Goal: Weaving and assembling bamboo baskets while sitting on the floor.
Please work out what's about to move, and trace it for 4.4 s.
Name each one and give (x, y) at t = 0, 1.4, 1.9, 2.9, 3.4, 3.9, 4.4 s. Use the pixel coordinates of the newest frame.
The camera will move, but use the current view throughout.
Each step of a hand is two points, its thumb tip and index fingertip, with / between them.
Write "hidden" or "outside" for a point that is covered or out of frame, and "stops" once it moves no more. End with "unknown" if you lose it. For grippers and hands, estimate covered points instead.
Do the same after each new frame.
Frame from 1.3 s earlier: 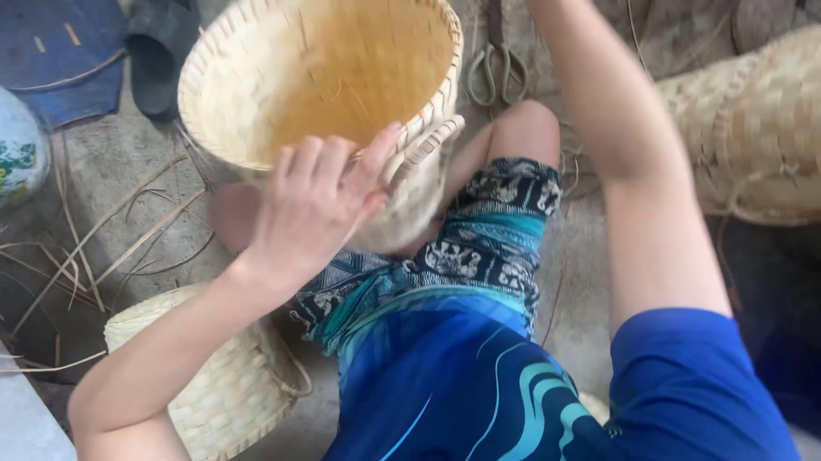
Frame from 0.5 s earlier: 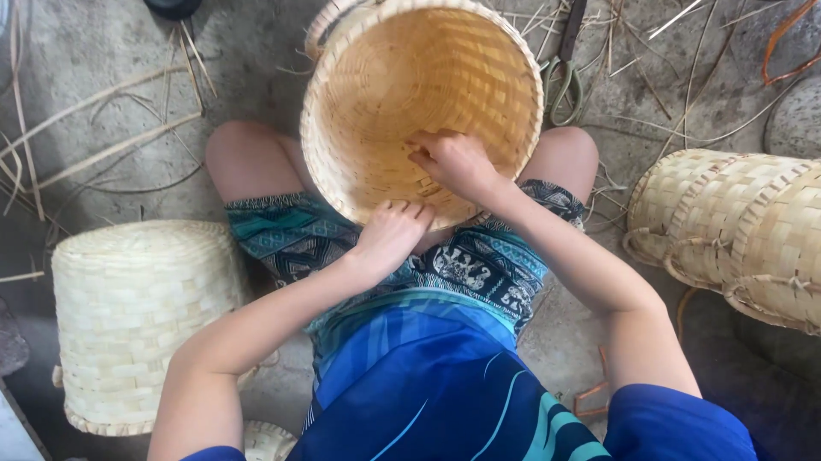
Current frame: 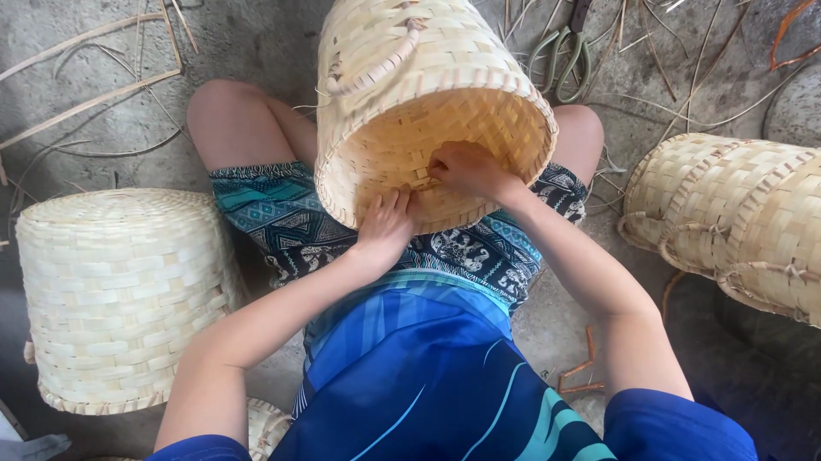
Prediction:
woven bamboo basket with handles: (430, 109) (365, 56) (366, 42) (375, 39) (376, 44) (422, 80) (432, 95)
green-handled scissors: (568, 41) (585, 52) (562, 48) (504, 167) (576, 33) stops
left hand: (399, 227)/(405, 203) (449, 139)/(451, 131) (428, 131)/(434, 121) (444, 120)/(448, 119) (448, 165)/(414, 138) (430, 208)/(437, 191) (418, 215)/(420, 190)
right hand: (432, 171)/(436, 171) (567, 76)/(592, 77) (537, 83)/(551, 84) (514, 200)/(544, 175) (570, 77)/(581, 71) (437, 150)/(441, 144) (444, 163)/(447, 161)

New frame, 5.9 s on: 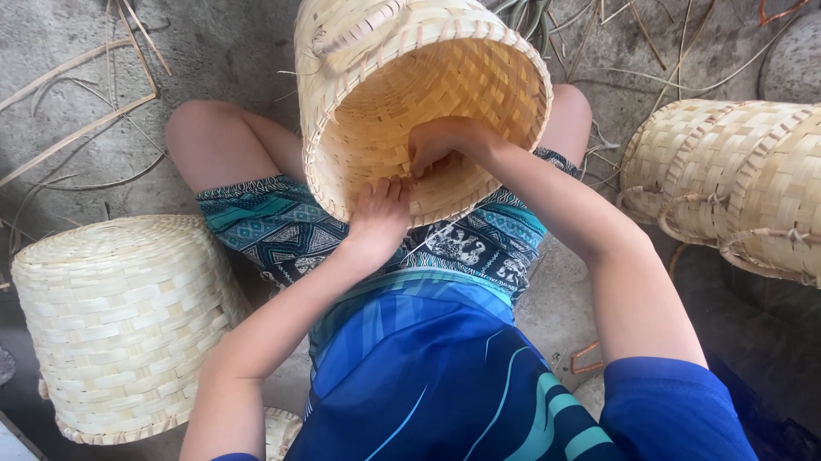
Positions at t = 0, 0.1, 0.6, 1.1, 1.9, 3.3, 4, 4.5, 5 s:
woven bamboo basket with handles: (421, 105) (420, 107) (411, 107) (412, 94) (417, 97) (411, 87) (377, 49) (504, 229) (771, 78)
left hand: (401, 216)/(401, 183) (398, 217)/(401, 182) (414, 217)/(409, 179) (412, 217)/(405, 194) (404, 218)/(416, 178) (433, 220)/(422, 162) (418, 176)/(409, 155) (337, 54)/(337, 82) (640, 86)/(648, 48)
right hand: (418, 176)/(427, 174) (417, 175)/(422, 172) (413, 147)/(418, 142) (406, 162)/(411, 160) (429, 180)/(441, 178) (438, 207)/(463, 198) (448, 199)/(451, 185) (726, 132)/(702, 87) unknown

